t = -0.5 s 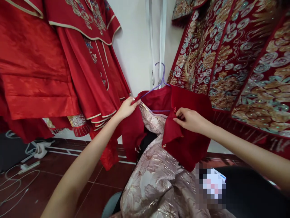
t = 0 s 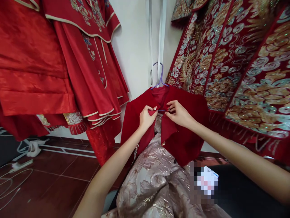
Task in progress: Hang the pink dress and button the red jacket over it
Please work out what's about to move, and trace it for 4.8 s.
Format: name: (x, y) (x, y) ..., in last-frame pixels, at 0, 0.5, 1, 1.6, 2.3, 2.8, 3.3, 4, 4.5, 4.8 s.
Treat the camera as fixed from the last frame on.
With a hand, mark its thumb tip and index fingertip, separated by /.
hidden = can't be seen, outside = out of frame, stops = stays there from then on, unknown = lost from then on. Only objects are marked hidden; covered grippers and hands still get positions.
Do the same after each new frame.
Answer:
red velvet jacket: (168, 118) (163, 121) (163, 122) (163, 122) (164, 122) (165, 121) (163, 120) (163, 120) (164, 121) (165, 121)
left hand: (157, 111)/(153, 111) (157, 111)/(156, 108) (157, 111)/(158, 108) (162, 111)/(159, 110) (161, 112)/(161, 111) (161, 117)/(159, 115) unknown
right hand: (165, 113)/(167, 106) (163, 110)/(163, 108) (165, 108)/(161, 107) (163, 109)/(161, 107) (163, 111)/(163, 101) (168, 131)/(169, 124) (162, 135)/(160, 126) (159, 135)/(159, 130) (161, 135)/(166, 131) (161, 135)/(164, 128)

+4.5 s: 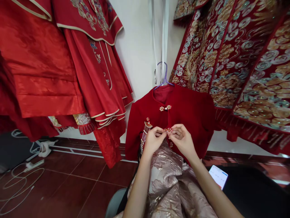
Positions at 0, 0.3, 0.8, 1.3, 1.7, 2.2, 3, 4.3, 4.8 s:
left hand: (166, 132)/(166, 133) (157, 128)/(153, 124) (157, 128)/(151, 122) (152, 124)/(149, 121) (149, 122)/(148, 120) (151, 121)/(150, 119) (150, 129)/(149, 125) (159, 141)/(157, 138) (157, 139)/(157, 136)
right hand: (168, 133)/(172, 129) (168, 132)/(170, 126) (168, 132)/(167, 127) (158, 128)/(157, 124) (153, 121)/(152, 119) (152, 120)/(152, 119) (161, 127)/(159, 125) (158, 137)/(159, 136) (160, 137)/(161, 136)

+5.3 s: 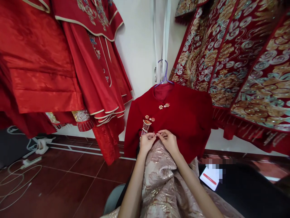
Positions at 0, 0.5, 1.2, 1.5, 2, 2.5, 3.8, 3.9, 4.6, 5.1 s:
left hand: (156, 137)/(156, 135) (155, 138)/(156, 136) (150, 135)/(150, 133) (158, 137)/(155, 135) (156, 138)/(156, 136) (157, 137)/(156, 136) (151, 123)/(151, 122) (150, 120)/(150, 120) (152, 118)/(152, 118) (165, 108)/(165, 106)
right hand: (158, 134)/(159, 133) (158, 134)/(158, 134) (169, 130)/(167, 129) (162, 135)/(160, 136) (160, 137)/(158, 137) (162, 134)/(160, 133) (163, 139)/(161, 132) (164, 138)/(162, 132) (166, 138)/(165, 132) (180, 140)/(179, 136)

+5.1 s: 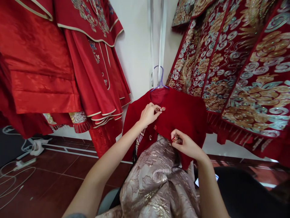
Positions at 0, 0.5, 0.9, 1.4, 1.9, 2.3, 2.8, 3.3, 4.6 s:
red velvet jacket: (167, 121) (168, 120) (167, 120) (165, 102) (164, 105) (134, 136) stops
pink brocade dress: (159, 176) (159, 176) (159, 176) (159, 176) (159, 176) (162, 162) (163, 163) (162, 162) (164, 167)
left hand: (161, 112)/(161, 110) (160, 110)/(160, 111) (151, 112)/(151, 107) (140, 112)/(136, 102) (128, 113)/(132, 108) (134, 105)/(136, 100) (136, 104)/(134, 106) (129, 110)/(126, 112) (149, 116)/(149, 115)
right hand: (174, 144)/(173, 140) (172, 141)/(174, 134) (153, 109)/(159, 103) (178, 108)/(187, 103) (185, 100)/(195, 102) (193, 99)/(195, 103) (192, 101)/(190, 99) (209, 105)/(206, 105) (208, 117)/(206, 119)

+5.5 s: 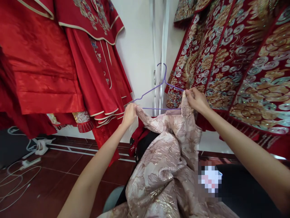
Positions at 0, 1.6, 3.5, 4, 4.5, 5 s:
red velvet jacket: (138, 134) (138, 134) (139, 129) (139, 124) (158, 113) (168, 103)
pink brocade dress: (165, 161) (166, 158) (167, 153) stops
left hand: (136, 108)/(138, 108) (130, 104)/(131, 106) (143, 118)/(143, 116) (140, 109)/(141, 110) (137, 107)/(136, 107) (131, 93)/(131, 95)

